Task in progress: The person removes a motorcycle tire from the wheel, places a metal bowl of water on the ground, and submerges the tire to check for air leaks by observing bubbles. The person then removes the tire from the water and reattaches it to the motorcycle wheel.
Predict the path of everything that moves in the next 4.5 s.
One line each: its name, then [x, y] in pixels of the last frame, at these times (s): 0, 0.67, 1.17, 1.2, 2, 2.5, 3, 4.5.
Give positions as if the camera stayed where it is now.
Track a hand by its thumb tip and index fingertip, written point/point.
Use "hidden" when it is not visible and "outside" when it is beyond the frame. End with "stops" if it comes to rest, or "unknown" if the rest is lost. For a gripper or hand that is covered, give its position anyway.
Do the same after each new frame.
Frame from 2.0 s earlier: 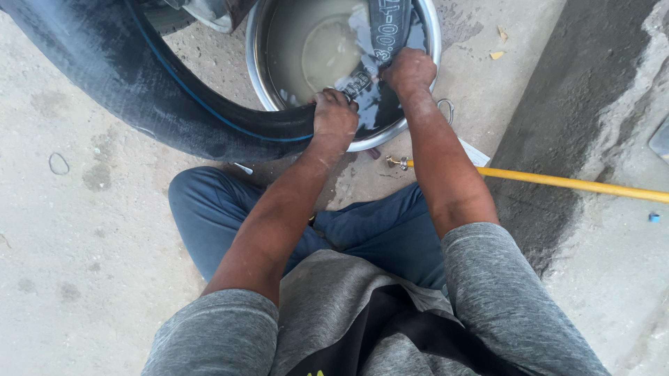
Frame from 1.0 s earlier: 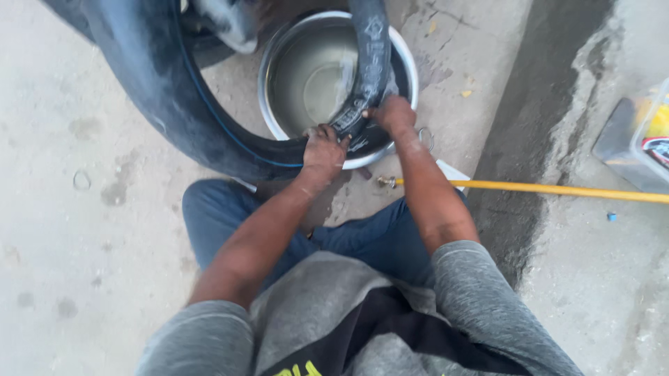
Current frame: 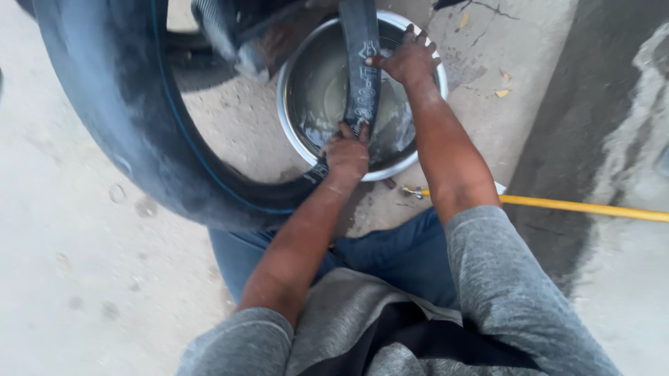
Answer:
black inner tube with blue stripe: [214, 193] [157, 180] [157, 183] [157, 183] [155, 185] [157, 180] [189, 178] [212, 204]
left hand: [359, 154]/[364, 121] [364, 152]/[362, 129] [363, 152]/[365, 126] [363, 151]/[365, 125] [361, 151]/[366, 122] [361, 152]/[364, 122] [356, 182]/[352, 148] outside
right hand: [366, 63]/[417, 22] [361, 65]/[410, 22] [360, 75]/[406, 20] [360, 74]/[406, 20] [362, 72]/[398, 24] [359, 70]/[407, 10] [360, 45]/[389, 36] [341, 111]/[379, 95]

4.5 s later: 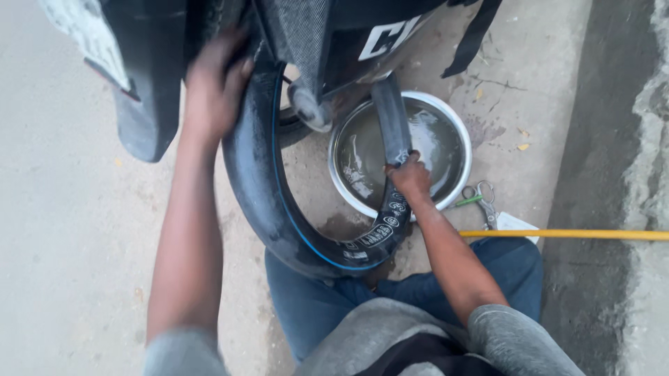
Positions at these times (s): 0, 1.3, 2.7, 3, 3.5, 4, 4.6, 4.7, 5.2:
black inner tube with blue stripe: [282, 235] [301, 232] [292, 204] [290, 205] [285, 209] [284, 208] [284, 207] [284, 208] [284, 201]
left hand: [247, 62]/[241, 29] outside [400, 205]/[411, 192] [401, 204]/[405, 193] stops
right hand: [384, 168]/[416, 155] [388, 178]/[416, 172] [440, 158]/[469, 127] [426, 168]/[468, 129] [423, 167]/[467, 130] [422, 167]/[468, 129] stops

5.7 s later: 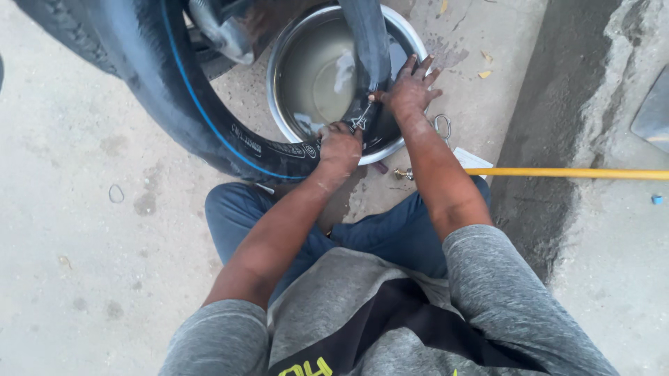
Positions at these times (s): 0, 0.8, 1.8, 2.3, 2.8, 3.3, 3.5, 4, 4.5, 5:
black inner tube with blue stripe: [225, 144] [221, 178] [195, 177] [201, 175] [202, 171] [202, 171] [202, 169] [213, 163] [279, 172] [243, 179]
left hand: [352, 141]/[354, 130] [340, 146]/[345, 118] [355, 124]/[343, 112] [357, 118]/[342, 110] [357, 127]/[351, 119] [353, 133]/[350, 122] [355, 125]/[353, 113] [355, 134]/[359, 112] [236, 127]/[192, 84] outside
right hand: [371, 99]/[418, 53] [342, 95]/[377, 48] [334, 58]/outside [336, 54]/outside [333, 57]/outside [333, 57]/outside [332, 57]/outside [337, 51]/[372, 1] [314, 71]/[362, 34] [309, 102]/[342, 71]

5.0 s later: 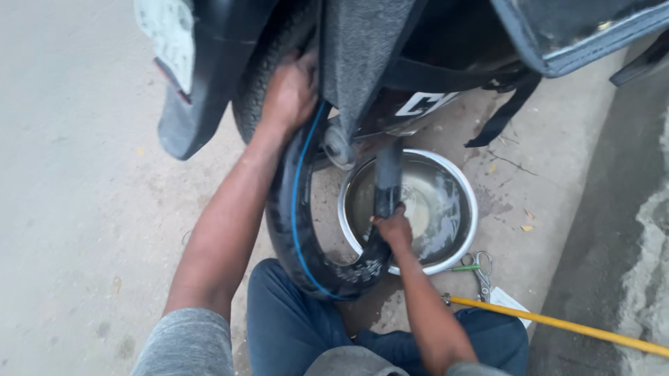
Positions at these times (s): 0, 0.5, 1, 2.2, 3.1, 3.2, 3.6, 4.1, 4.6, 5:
black inner tube with blue stripe: [303, 261] [306, 255] [306, 235] [286, 249] [286, 232] [292, 226] [308, 228] stops
left hand: [318, 69]/[322, 54] [351, 33]/[357, 28] [313, 75]/[310, 41] [287, 128]/[298, 102] [368, 267]/[392, 256] [373, 256]/[395, 246] [396, 243]/[396, 239] stops
right hand: [371, 216]/[404, 200] [373, 232]/[415, 223] [376, 170]/[415, 162] [393, 239]/[428, 237] [421, 215]/[431, 219] [426, 212]/[438, 215] [432, 208]/[444, 206] [426, 221]/[449, 215] stops

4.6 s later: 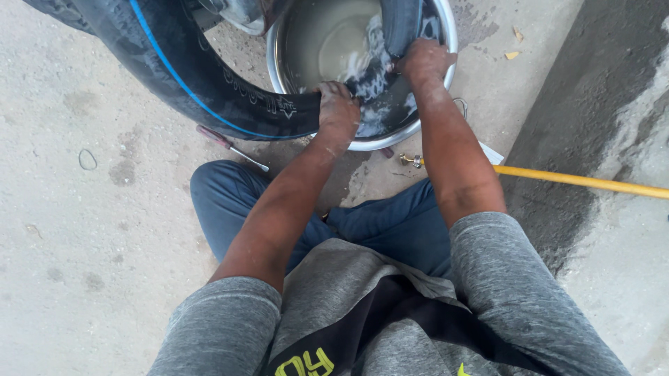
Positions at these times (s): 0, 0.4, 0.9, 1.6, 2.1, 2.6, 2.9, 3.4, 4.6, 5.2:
black inner tube with blue stripe: [235, 107] [233, 106] [232, 107] [231, 108] [231, 102] [232, 129] [225, 158] [187, 152] [161, 136] [165, 135]
left hand: [349, 109]/[350, 97] [351, 107]/[349, 96] [350, 109]/[351, 96] [350, 114]/[350, 100] [354, 109]/[354, 98] [347, 145]/[361, 124] [330, 166]/[338, 143] [351, 118]/[361, 84] [360, 113]/[365, 71] [359, 107]/[366, 65]
right hand: [389, 67]/[416, 52] [390, 67]/[416, 51] [390, 64]/[415, 51] [387, 67]/[414, 53] [388, 65]/[417, 52] [374, 83]/[397, 70] [348, 99]/[367, 96] [369, 20]/outside [359, 18]/outside [359, 15]/outside

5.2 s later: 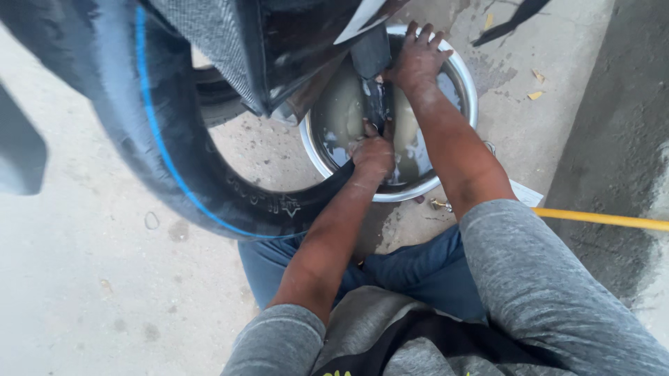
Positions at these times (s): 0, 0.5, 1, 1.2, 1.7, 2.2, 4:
black inner tube with blue stripe: [214, 198] [230, 204] [274, 227] [265, 230] [282, 234] [270, 232] [256, 204]
left hand: [386, 156]/[389, 118] [374, 212]/[370, 176] outside outside outside unknown
right hand: [378, 78]/[417, 12] [353, 74]/[380, 39] [343, 102]/[378, 67] [339, 136]/[374, 103] [361, 187]/[399, 167] [380, 162]/[400, 160] [397, 109]/[432, 67]

